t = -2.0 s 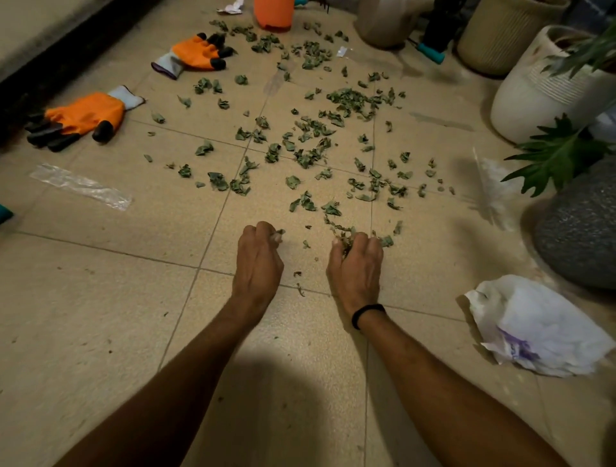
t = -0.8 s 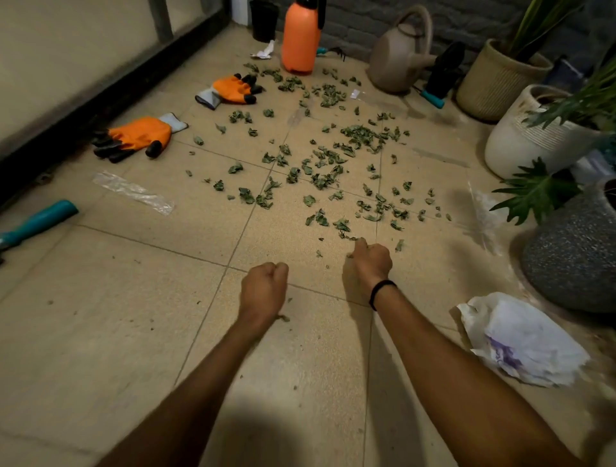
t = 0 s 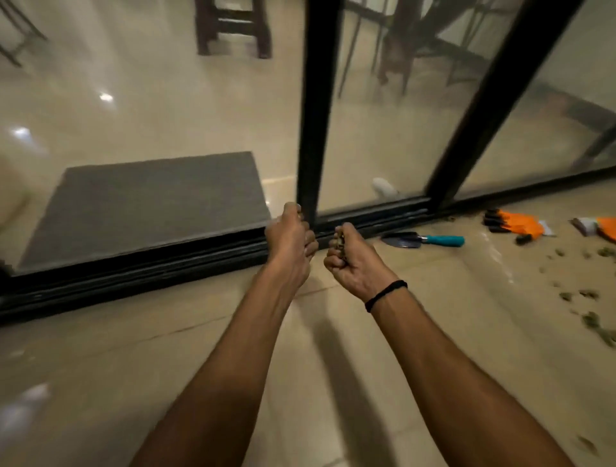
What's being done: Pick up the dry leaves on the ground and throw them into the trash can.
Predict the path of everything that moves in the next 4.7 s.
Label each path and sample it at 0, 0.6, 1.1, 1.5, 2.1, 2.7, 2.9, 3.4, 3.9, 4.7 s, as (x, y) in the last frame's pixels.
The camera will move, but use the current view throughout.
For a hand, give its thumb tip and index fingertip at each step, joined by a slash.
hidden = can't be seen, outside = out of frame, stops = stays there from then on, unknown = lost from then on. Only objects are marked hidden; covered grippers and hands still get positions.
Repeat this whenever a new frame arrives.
handful of dry green leaves: (340, 245) outside outside hidden hidden hidden hidden hidden hidden hidden
left hand: (301, 213)/(299, 217) outside outside outside (370, 243)/(376, 252) (555, 405)/(554, 397) (558, 399)/(556, 391) outside outside (612, 447)/(615, 428)
right hand: (334, 233)/(338, 237) outside outside outside (408, 265)/(405, 267) (581, 448)/(609, 447) (574, 444)/(575, 445) outside outside outside

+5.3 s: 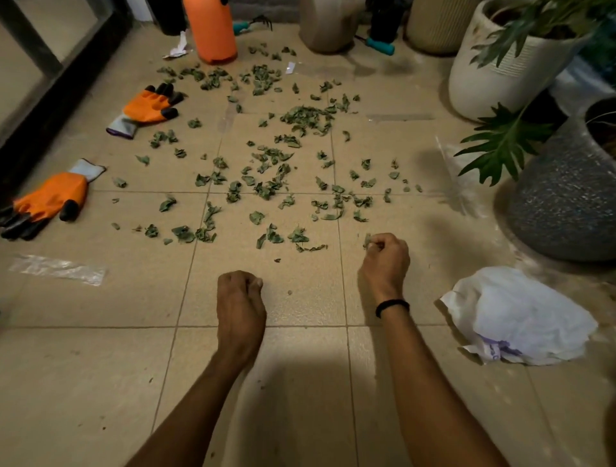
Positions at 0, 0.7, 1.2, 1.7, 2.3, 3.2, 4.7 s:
handful of dry green leaves: (369, 241) (297, 238) (289, 235) (302, 235) (317, 235) (361, 203) hidden
small bunch of dry leaves: hidden (280, 247) (241, 255) hidden hidden hidden hidden
left hand: (256, 279)/(257, 280) (274, 246)/(279, 239) (239, 255)/(244, 240) (215, 215)/(225, 226) (243, 215)/(245, 229) (282, 202)/(284, 211) (185, 289)/(190, 283)
right hand: (375, 249)/(369, 241) (296, 249)/(299, 222) (292, 242)/(294, 225) (276, 220)/(278, 221) (322, 215)/(317, 224) (351, 207)/(363, 210) (269, 256)/(279, 264)

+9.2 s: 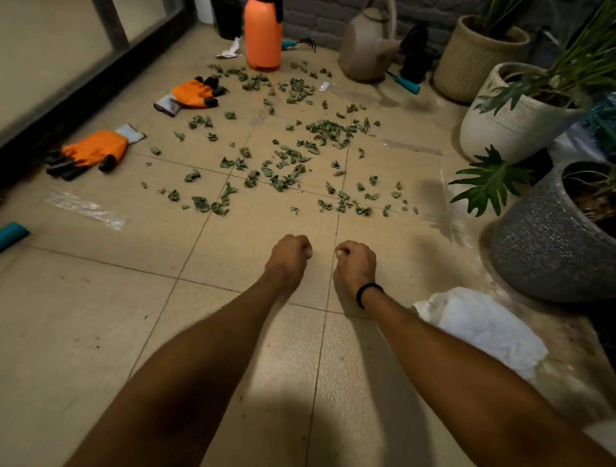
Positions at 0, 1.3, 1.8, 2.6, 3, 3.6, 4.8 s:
left hand: (300, 249)/(304, 252) (296, 205)/(289, 212) (344, 201)/(322, 188) (336, 203)/(333, 208) (331, 203)/(331, 200) (344, 200)/(335, 209) (343, 198)/(334, 216)
right hand: (344, 255)/(336, 254) (386, 220)/(381, 220) (357, 208)/(354, 209) (378, 206)/(374, 201) (412, 202)/(421, 204) (400, 191)/(405, 191) (406, 180)/(408, 189)

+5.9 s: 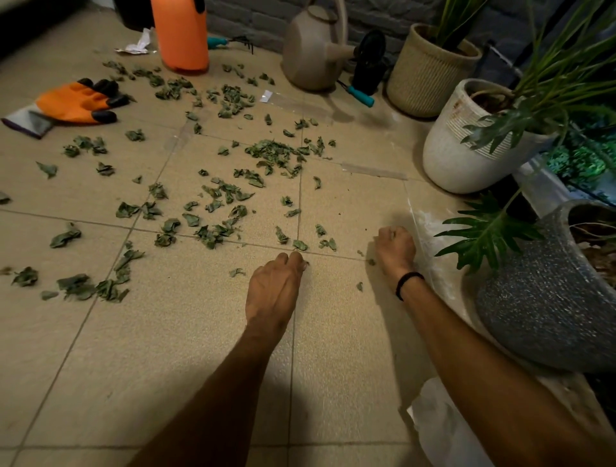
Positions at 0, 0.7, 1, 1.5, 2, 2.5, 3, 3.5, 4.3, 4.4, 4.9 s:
handful of dry green leaves: hidden hidden hidden hidden (336, 264) (123, 356) hidden hidden hidden hidden hidden
left hand: (300, 264)/(295, 265) (298, 266)/(294, 264) (289, 264)/(290, 263) (286, 264)/(288, 263) (274, 254)/(280, 264) outside unknown
right hand: (385, 231)/(380, 236) (379, 251)/(374, 258) (349, 278)/(351, 277) (373, 267)/(370, 271) (334, 262)/(332, 256) (67, 351)/(59, 343) unknown

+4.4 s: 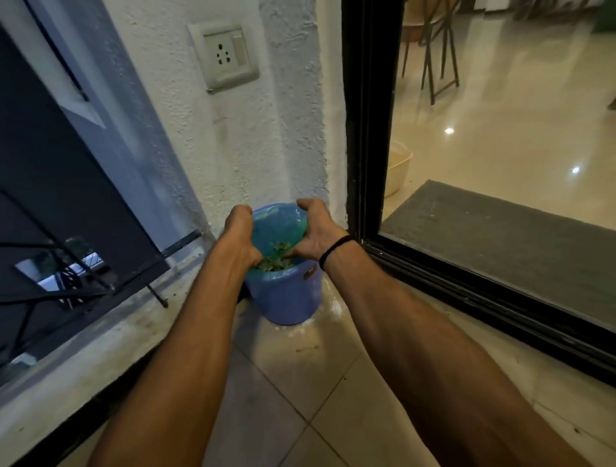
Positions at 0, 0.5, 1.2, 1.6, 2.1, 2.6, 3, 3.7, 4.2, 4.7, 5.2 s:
left hand: (256, 211)/(269, 221) (400, 264)/(408, 269) (532, 430)/(532, 420) (489, 384)/(495, 386) (290, 238)/(289, 240) (300, 233)/(298, 223) (607, 296)/(600, 287) unknown
right hand: (288, 203)/(270, 215) (447, 288)/(441, 293) (585, 435)/(577, 430) (556, 396)/(549, 397) (319, 234)/(322, 243) (348, 234)/(342, 233) outside unknown

